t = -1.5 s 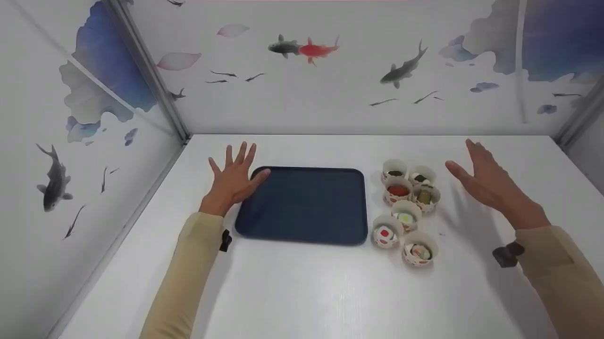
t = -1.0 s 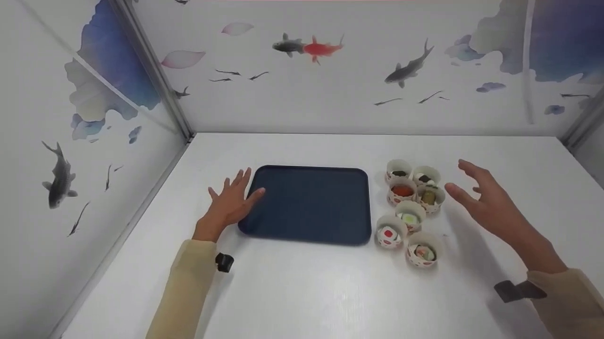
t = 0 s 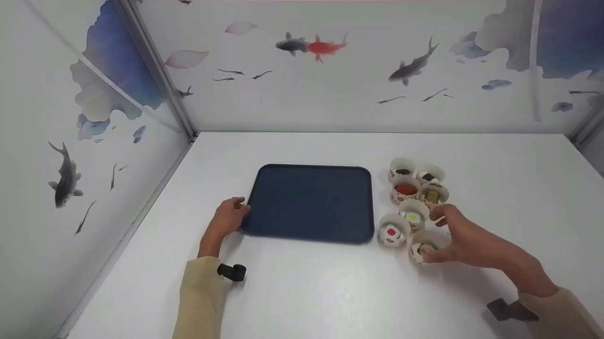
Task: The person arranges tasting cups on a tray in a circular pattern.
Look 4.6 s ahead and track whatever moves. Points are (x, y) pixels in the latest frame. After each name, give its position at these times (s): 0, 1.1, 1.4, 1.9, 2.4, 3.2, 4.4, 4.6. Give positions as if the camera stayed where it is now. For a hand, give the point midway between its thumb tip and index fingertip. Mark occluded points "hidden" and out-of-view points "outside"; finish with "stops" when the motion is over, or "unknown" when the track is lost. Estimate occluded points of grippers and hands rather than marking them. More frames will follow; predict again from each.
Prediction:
paper cup with pink-and-green sushi: (426, 249) (427, 251) (416, 252) (391, 233) (362, 209) (323, 188) (313, 174) (313, 174)
right hand: (428, 238) (425, 245) (413, 247) (388, 231) (360, 209) (322, 186) (316, 171) (318, 170)

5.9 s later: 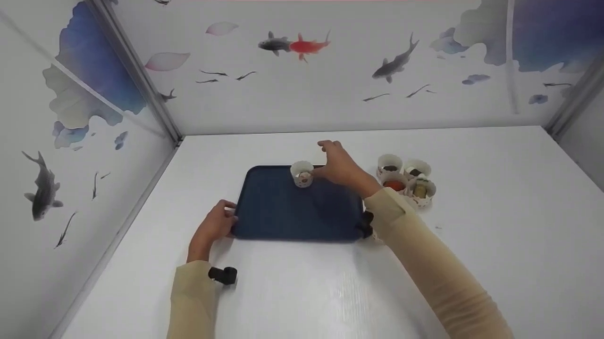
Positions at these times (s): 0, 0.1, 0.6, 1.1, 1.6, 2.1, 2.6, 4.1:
paper cup with red-centered sushi: (383, 227) (383, 227) (383, 227) (383, 227) (383, 227) (383, 227) (383, 227) (375, 214)
right hand: (319, 160) (321, 157) (341, 159) (349, 175) (367, 197) (377, 217) (381, 225) (371, 214)

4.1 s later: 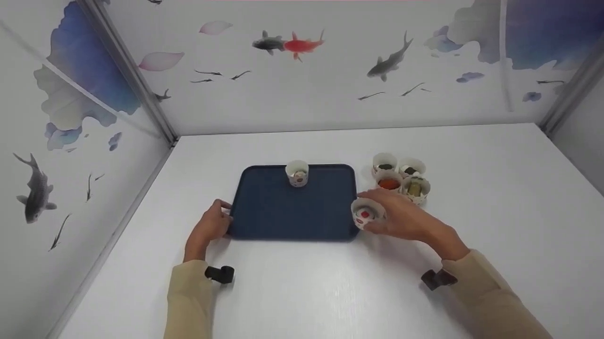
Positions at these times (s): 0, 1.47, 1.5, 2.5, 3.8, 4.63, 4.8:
paper cup with red-centered sushi: (367, 214) (331, 183) (330, 183) (318, 184) stops
right hand: (366, 213) (332, 183) (332, 183) (320, 184) (329, 176) (357, 166) (368, 165)

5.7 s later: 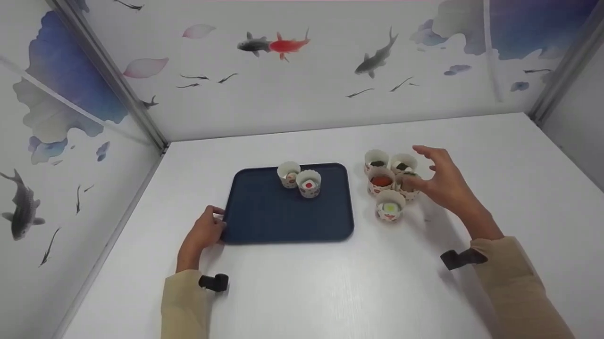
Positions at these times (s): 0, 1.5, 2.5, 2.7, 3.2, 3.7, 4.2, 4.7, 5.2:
paper cup with yellow-brown sushi: (408, 186) (409, 186) (411, 182) (409, 180) (396, 174) (370, 181) (345, 188) (324, 196) (314, 202)
right hand: (412, 166) (411, 185) (413, 181) (411, 178) (398, 173) (373, 180) (349, 187) (328, 195) (317, 201)

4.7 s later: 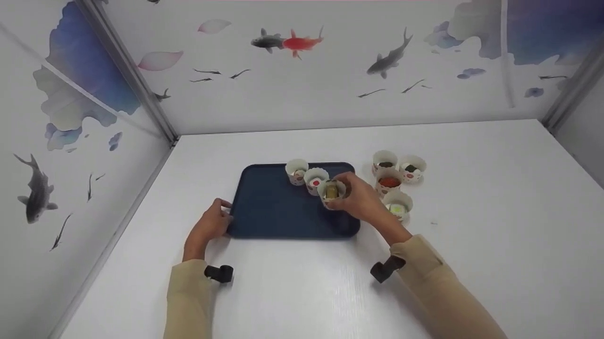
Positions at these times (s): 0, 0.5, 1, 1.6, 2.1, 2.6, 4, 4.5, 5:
paper cup with yellow-brown sushi: (331, 194) (321, 200) (317, 201) stops
right hand: (335, 193) (324, 199) (322, 201) (324, 196) (344, 189) (375, 190) (397, 201) stops

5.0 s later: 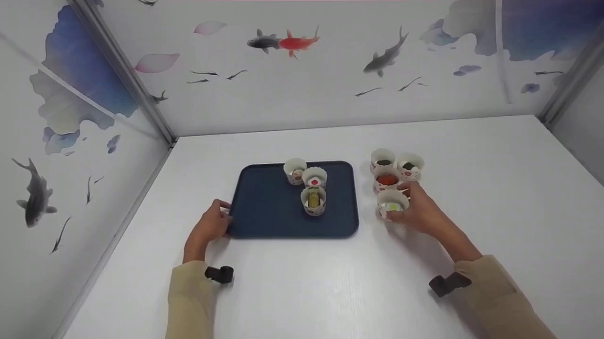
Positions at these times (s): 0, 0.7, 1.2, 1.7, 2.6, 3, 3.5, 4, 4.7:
paper cup with green-centered sushi: (393, 205) (362, 204) (339, 201) (316, 205) (294, 209) (289, 211) stops
right hand: (395, 202) (365, 204) (341, 199) (316, 206) (296, 209) (292, 212) (292, 211) (294, 212) (327, 190)

